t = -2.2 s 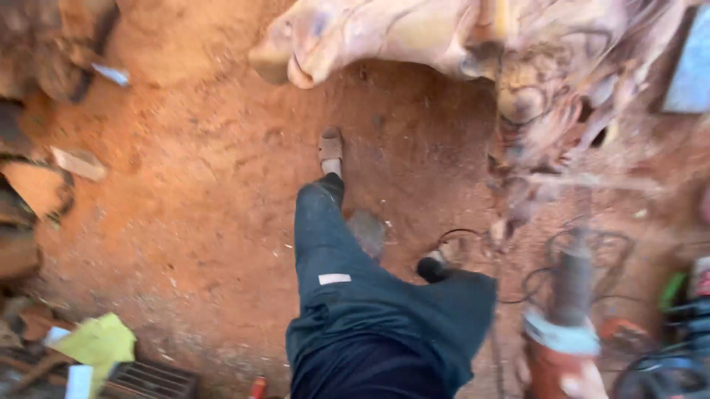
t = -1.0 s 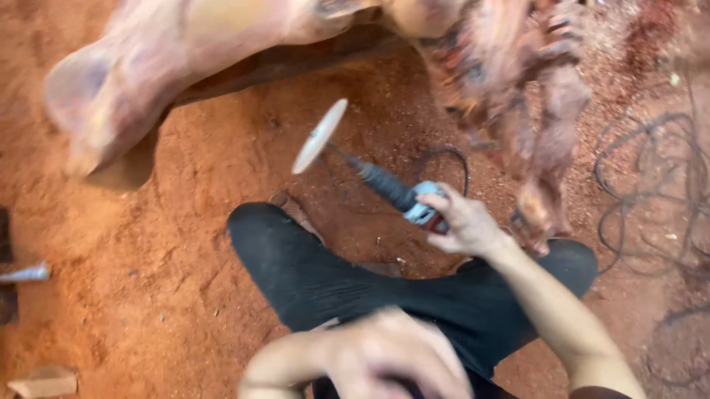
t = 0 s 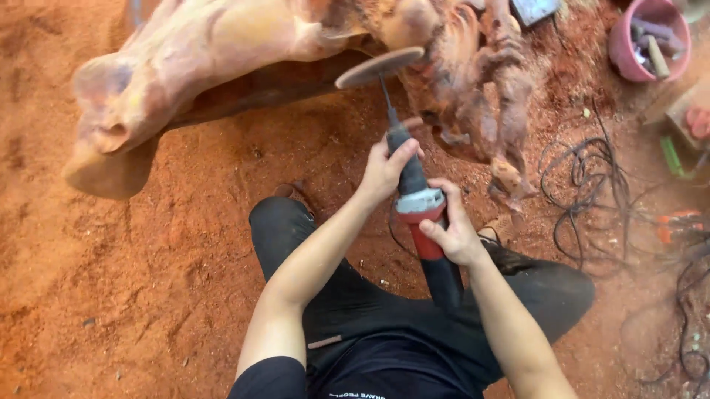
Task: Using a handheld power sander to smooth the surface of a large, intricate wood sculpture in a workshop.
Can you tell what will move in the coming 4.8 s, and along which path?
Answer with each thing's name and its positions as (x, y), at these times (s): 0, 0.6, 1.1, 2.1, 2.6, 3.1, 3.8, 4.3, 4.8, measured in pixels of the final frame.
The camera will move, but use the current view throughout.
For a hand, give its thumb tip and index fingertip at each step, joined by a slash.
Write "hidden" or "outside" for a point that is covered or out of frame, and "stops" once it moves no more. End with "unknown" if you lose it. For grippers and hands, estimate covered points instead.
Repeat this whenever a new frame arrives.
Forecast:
red and grey corded power sander with disc: (419, 201) (424, 195) (437, 194) (451, 195) (432, 197) (421, 195) (422, 194) (433, 205) (429, 207)
left hand: (415, 141)/(421, 128) (423, 142)/(429, 152) (445, 130)/(435, 131) (455, 131)/(448, 140) (432, 130)/(433, 147) (412, 139)/(418, 152) (424, 142)/(417, 117) (441, 144)/(438, 154) (430, 149)/(436, 162)
right hand: (422, 223)/(432, 182) (424, 216)/(435, 179) (438, 217)/(449, 180) (452, 218)/(459, 178) (434, 218)/(440, 179) (439, 238)/(447, 170) (427, 262)/(447, 202) (432, 286)/(458, 218) (433, 288)/(458, 218)

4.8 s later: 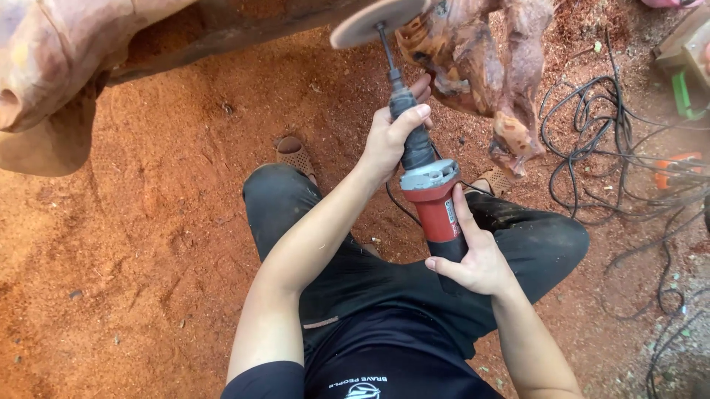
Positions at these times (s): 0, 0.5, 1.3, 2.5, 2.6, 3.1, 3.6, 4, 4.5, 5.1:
red and grey corded power sander with disc: (427, 175) (443, 170) (425, 170) (417, 193) (400, 194) (365, 229) (438, 227) (461, 196) (469, 197) (475, 190)
left hand: (428, 107)/(435, 123) (455, 92)/(454, 107) (419, 106)/(430, 119) (414, 126)/(418, 122) (390, 127)/(404, 119) (341, 161)/(362, 155) (443, 170)/(439, 167) (478, 139)/(471, 136) (479, 140)/(473, 134) (483, 129)/(477, 127)
right hand: (431, 263)/(459, 185) (436, 263)/(474, 182) (430, 259)/(456, 183) (471, 252)/(459, 198) (444, 270)/(431, 239) (587, 232)/(589, 226) (545, 323)/(551, 268) (445, 295)/(484, 237) (459, 300)/(495, 240) (465, 295)/(501, 232)

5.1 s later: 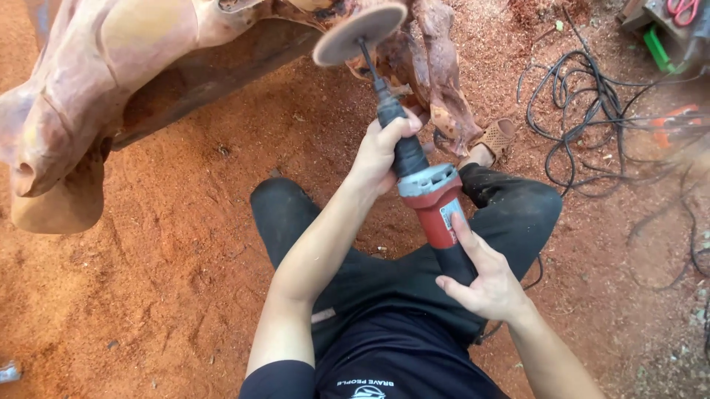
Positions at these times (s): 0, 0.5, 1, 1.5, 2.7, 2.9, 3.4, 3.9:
red and grey corded power sander with disc: (425, 181) (431, 192) (435, 194) (434, 193) (418, 187) (414, 181) (396, 185) (378, 162)
left hand: (416, 126)/(413, 125) (415, 147)/(413, 145) (415, 153)/(415, 153) (414, 153)/(411, 155) (396, 145)/(403, 148) (396, 133)/(402, 134) (377, 142)/(384, 144) (364, 118)/(368, 123)
right hand: (440, 280)/(458, 214) (460, 291)/(465, 228) (472, 288)/(468, 228) (473, 284)/(467, 222) (460, 276)/(451, 216) (446, 273)/(442, 209) (428, 271)/(423, 210) (403, 242)/(403, 179)

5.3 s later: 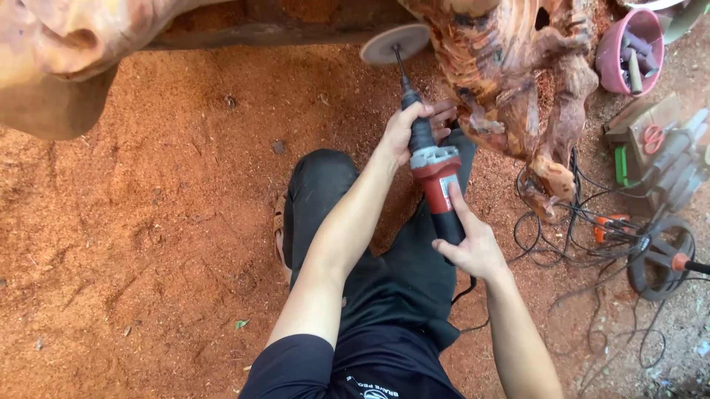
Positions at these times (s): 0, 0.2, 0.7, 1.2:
red and grey corded power sander with disc: (432, 156) (437, 156) (443, 147) (452, 146)
left hand: (434, 110)/(432, 111) (435, 103)/(437, 101) (443, 90)/(445, 104) (454, 83)/(460, 102)
right hand: (436, 244)/(453, 185) (441, 246)/(457, 189) (448, 246)/(463, 185) (456, 249)/(472, 188)

